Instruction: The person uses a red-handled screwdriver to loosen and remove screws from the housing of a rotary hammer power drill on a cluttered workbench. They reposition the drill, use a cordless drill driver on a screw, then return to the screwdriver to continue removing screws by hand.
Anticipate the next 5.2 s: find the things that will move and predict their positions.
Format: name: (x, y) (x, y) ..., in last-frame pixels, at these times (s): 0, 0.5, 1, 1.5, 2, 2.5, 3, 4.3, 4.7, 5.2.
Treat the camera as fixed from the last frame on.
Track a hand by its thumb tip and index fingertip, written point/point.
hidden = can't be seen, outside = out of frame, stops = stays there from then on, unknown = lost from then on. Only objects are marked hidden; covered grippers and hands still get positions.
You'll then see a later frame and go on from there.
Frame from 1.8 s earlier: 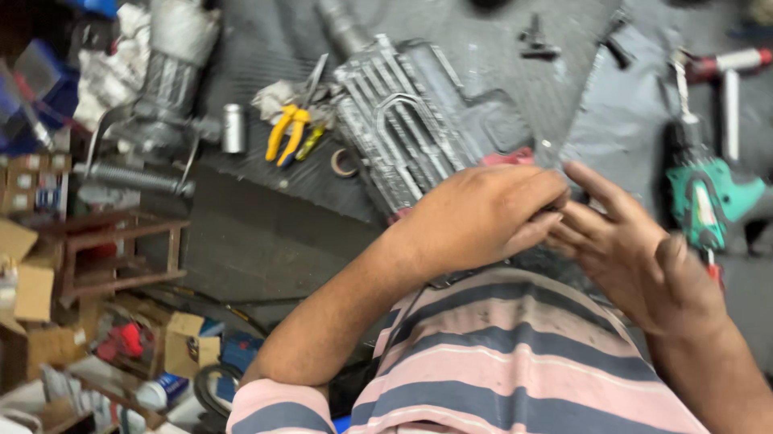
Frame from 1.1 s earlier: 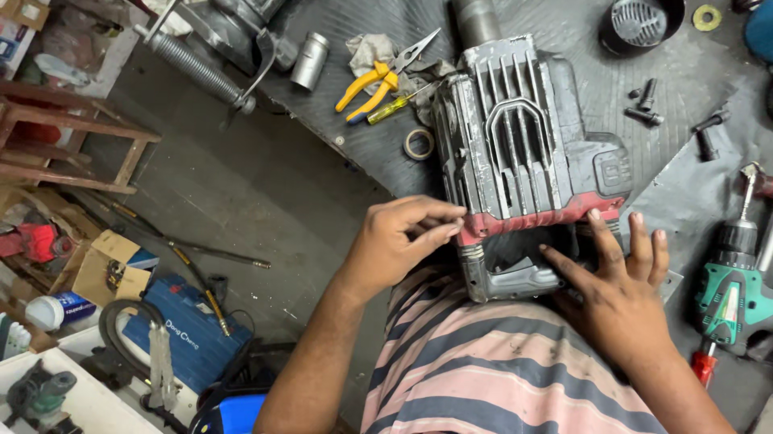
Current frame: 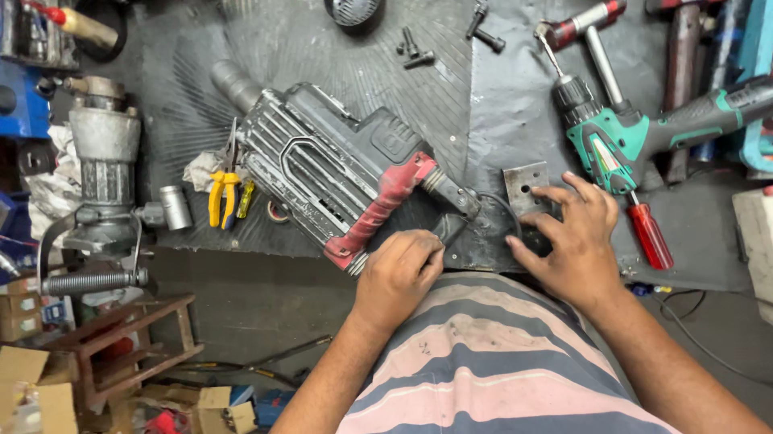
red-handled screwdriver: (641, 217) (641, 217) (641, 217) (641, 217) (641, 218) (696, 235) hidden (514, 159) (516, 144) (512, 154)
left hand: (440, 251)/(435, 246) (441, 256)/(437, 249) (441, 252)/(434, 250) (444, 252)/(434, 252) (445, 256)/(436, 251) (441, 250)/(431, 236) (439, 249)/(432, 232) (468, 194)/(473, 170) (457, 192)/(469, 175) (442, 187)/(470, 157)
right hand: (513, 242)/(525, 221) (533, 216)/(542, 190) (557, 187)/(570, 168) (614, 221)/(644, 217) (642, 258)/(673, 240) (713, 278)/(740, 254) outside (557, 172)/(522, 106) (538, 162)/(506, 106) (493, 177)/(478, 145)

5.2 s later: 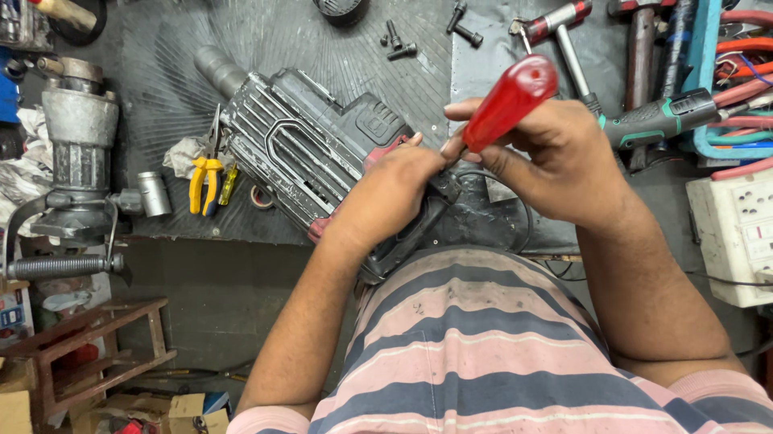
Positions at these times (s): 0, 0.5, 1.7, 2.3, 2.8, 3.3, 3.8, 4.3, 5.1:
red-handled screwdriver: (489, 124) (484, 152) (496, 125) (580, 73) (641, 36) (665, 107) (634, 156) (522, 207) (487, 249)
left hand: (424, 172)/(450, 142) (579, 187)/(560, 100) (558, 97)/(572, 116) (579, 169)/(569, 161) (442, 139)/(438, 95) (410, 225)/(410, 209) (411, 230)/(409, 217) (428, 223)/(424, 204) (548, 278)/(539, 228)
right hand: (472, 152)/(458, 121) (453, 175)/(455, 132) (469, 173)/(468, 139) (466, 178)/(449, 147) (542, 114)/(538, 104) (572, 161)/(567, 158) (535, 184)/(534, 185) (484, 198)/(466, 190) (472, 208)/(473, 186)

